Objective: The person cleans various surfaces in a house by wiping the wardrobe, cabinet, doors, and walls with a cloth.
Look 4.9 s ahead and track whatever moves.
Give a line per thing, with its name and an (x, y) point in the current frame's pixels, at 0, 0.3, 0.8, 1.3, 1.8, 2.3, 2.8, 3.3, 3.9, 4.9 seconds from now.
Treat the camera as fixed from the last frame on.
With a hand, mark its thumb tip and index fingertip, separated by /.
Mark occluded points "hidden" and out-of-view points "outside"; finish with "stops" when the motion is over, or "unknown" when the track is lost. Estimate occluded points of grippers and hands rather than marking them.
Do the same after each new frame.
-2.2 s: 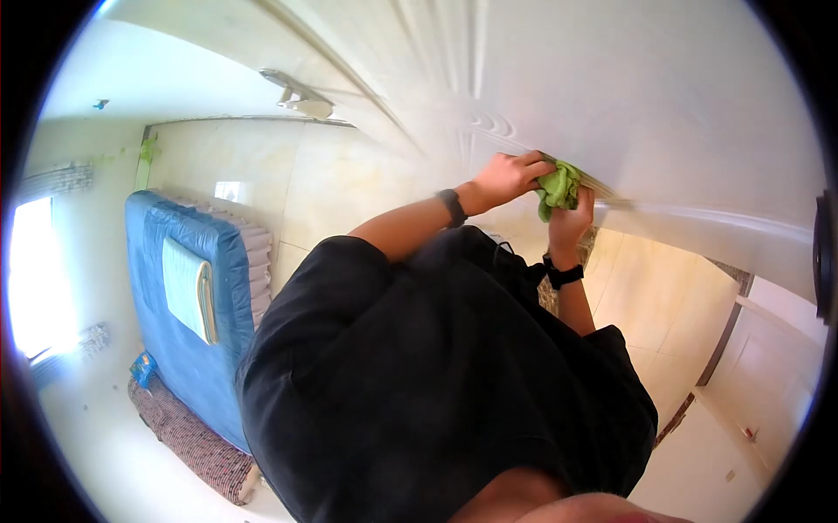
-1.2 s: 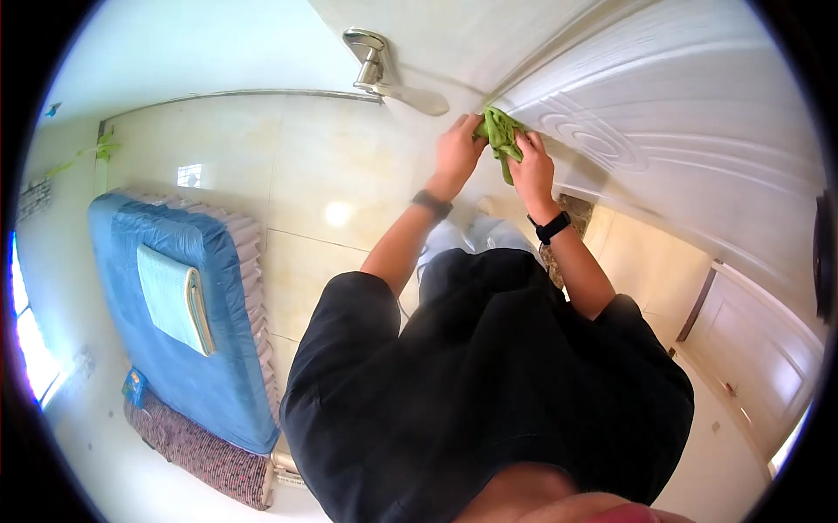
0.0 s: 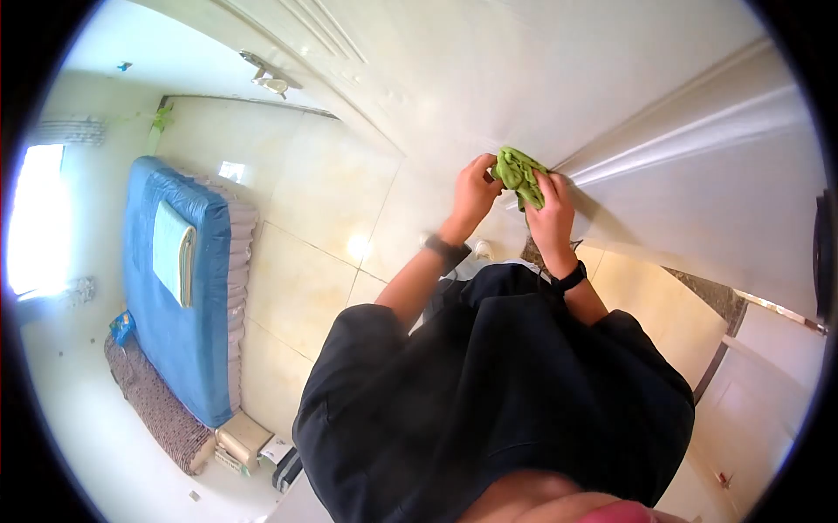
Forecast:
green cleaning cloth: (520, 175) (558, 181) (625, 227) (698, 241) (722, 248) (646, 252) (758, 312) (745, 292) (778, 278) (788, 181)
left hand: (503, 180)/(498, 163) (537, 186)/(532, 162) (605, 232)/(604, 210) (683, 259)/(699, 239) (720, 262)/(729, 266) (646, 267)/(642, 261) (747, 319)/(752, 307) (739, 301)/(742, 295) (774, 292)/(787, 296) (783, 200)/(796, 192)
right hand: (527, 191)/(537, 170) (561, 201)/(577, 178) (623, 247)/(642, 227) (688, 250)/(702, 237) (702, 256)/(709, 236) (641, 264)/(643, 252) (751, 320)/(770, 314) (743, 293)/(755, 286) (768, 271)/(776, 267) (781, 184)/(787, 175)

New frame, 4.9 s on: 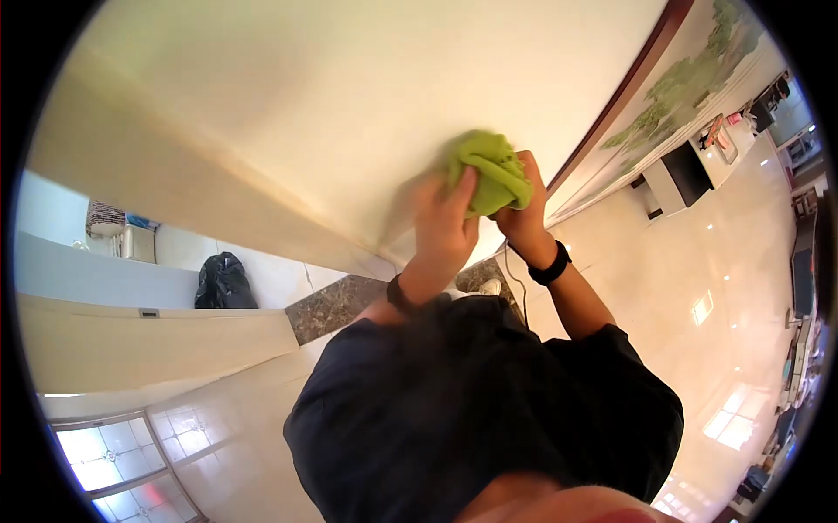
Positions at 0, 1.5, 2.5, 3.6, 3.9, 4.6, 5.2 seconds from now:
green cleaning cloth: (490, 171) (623, 141) (641, 129) (608, 139) (602, 149) (699, 102) (710, 88)
left hand: (471, 204)/(470, 167) (617, 160)/(616, 131) (639, 150)/(642, 122) (605, 153)/(606, 131) (601, 159)/(601, 139) (697, 111)/(709, 94) (708, 96)/(716, 81)
right hand: (483, 182)/(492, 162) (627, 158)/(630, 141) (641, 146)/(640, 129) (601, 156)/(603, 133) (600, 168)/(601, 143) (685, 114)/(688, 99) (706, 99)/(712, 90)

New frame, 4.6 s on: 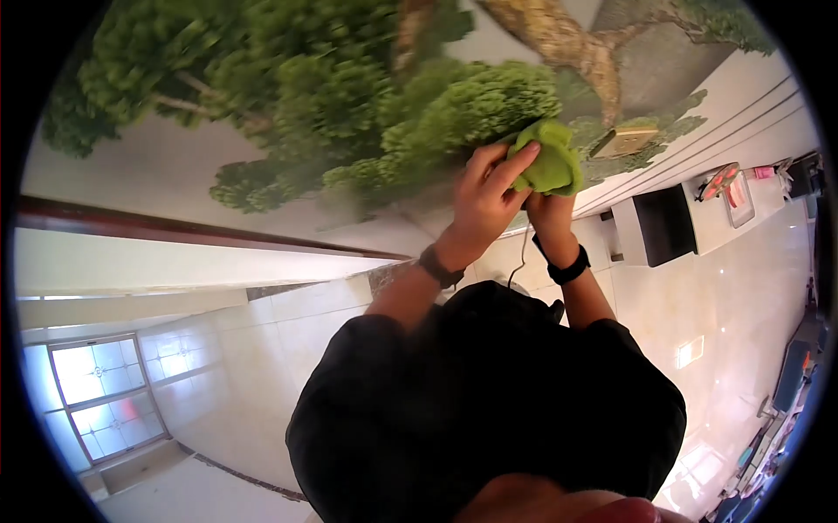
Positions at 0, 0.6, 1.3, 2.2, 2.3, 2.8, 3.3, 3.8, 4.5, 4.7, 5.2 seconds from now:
green cleaning cloth: (546, 158) (578, 129) (445, 201) (382, 190) (375, 205) (397, 204) (634, 110) (665, 152) (636, 177) (640, 176) (554, 196)
left hand: (519, 180)/(535, 148) (567, 148)/(574, 116) (450, 200)/(419, 190) (383, 207)/(345, 183) (381, 215)/(345, 199) (418, 210)/(367, 196) (624, 128)/(629, 83) (655, 159)/(659, 136) (628, 185)/(638, 164) (630, 186)/(639, 166) (550, 208)/(548, 185)
right hand: (525, 175)/(535, 149) (571, 153)/(592, 132) (463, 214)/(468, 194) (409, 215)/(405, 183) (405, 221)/(396, 197) (428, 226)/(426, 198) (634, 143)/(645, 108) (668, 159)/(672, 143) (632, 183)/(633, 167) (635, 182)/(636, 166) (556, 198)/(554, 186)

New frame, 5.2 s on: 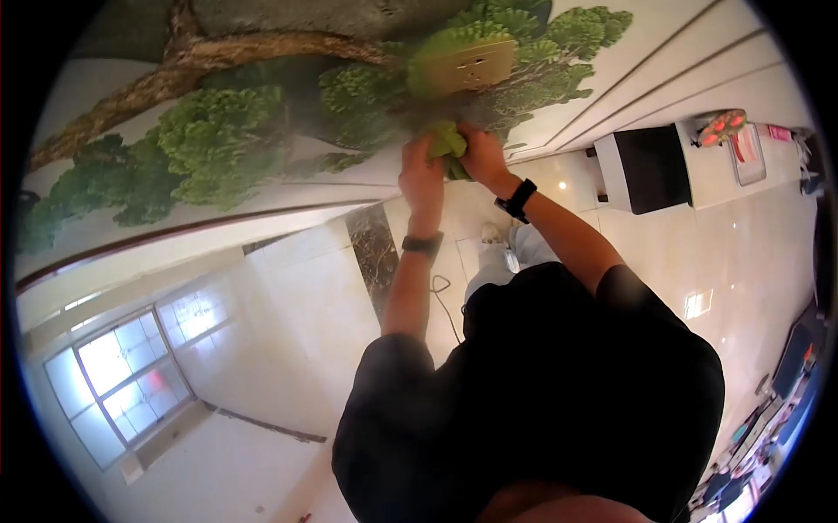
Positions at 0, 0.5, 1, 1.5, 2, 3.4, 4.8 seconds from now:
green cleaning cloth: (446, 143) (562, 161) (674, 173) (648, 194) (664, 171) (663, 185) (650, 194)
left hand: (437, 157)/(428, 134) (570, 174)/(553, 151) (676, 185)/(661, 173) (646, 203)/(642, 188) (663, 178)/(659, 169) (663, 195)/(657, 186) (650, 201)/(644, 191)
right hand: (454, 143)/(454, 130) (568, 185)/(574, 158) (681, 188)/(680, 166) (650, 204)/(650, 189) (666, 179)/(667, 170) (665, 196)/(667, 187) (655, 204)/(653, 192)

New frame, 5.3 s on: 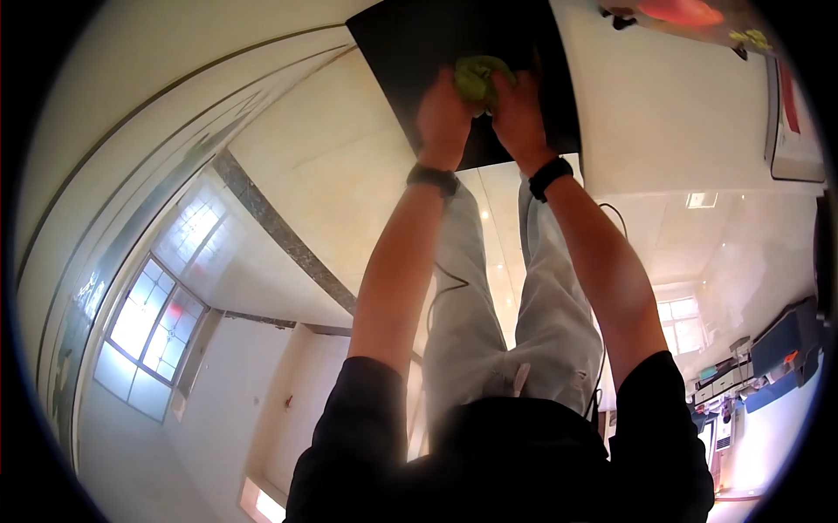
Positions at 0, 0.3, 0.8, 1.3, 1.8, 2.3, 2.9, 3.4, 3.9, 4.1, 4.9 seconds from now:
green cleaning cloth: (481, 81) (509, 143) (520, 207) (625, 187) (653, 162) (649, 153) (655, 96) (662, 166) (680, 134) (692, 122) (735, 189)
left hand: (484, 104)/(456, 83) (510, 163)/(488, 146) (518, 226)/(500, 208) (616, 204)/(601, 171) (643, 181)/(628, 160) (639, 168)/(622, 152) (649, 114)/(631, 85) (652, 190)/(644, 156) (666, 142)/(664, 115) (681, 112)/(675, 93) (731, 205)/(726, 172)
right hand: (503, 102)/(495, 76) (527, 163)/(520, 137) (528, 225)/(533, 202) (624, 207)/(643, 182) (652, 188)/(665, 160) (647, 177)/(669, 154) (656, 126)/(682, 104) (661, 183)/(681, 161) (671, 154)/(693, 129) (694, 134)/(712, 106) (734, 205)/(745, 183)

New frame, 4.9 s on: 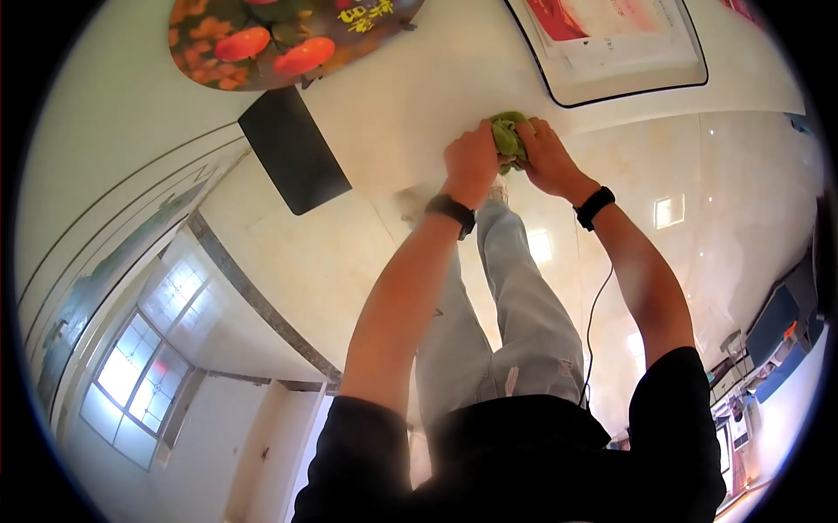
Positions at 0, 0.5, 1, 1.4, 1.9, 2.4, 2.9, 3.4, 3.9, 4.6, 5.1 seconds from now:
green cleaning cloth: (508, 139) (498, 108) (537, 145) (700, 179) hidden hidden hidden hidden hidden (78, 300) (231, 418)
left hand: (510, 157)/(491, 128) (503, 126)/(477, 98) (536, 162)/(520, 138) (683, 189)/(658, 157) unknown
right hand: (520, 156)/(514, 126) (520, 123)/(508, 97) (552, 160)/(543, 133) (717, 219)/(731, 166) unknown

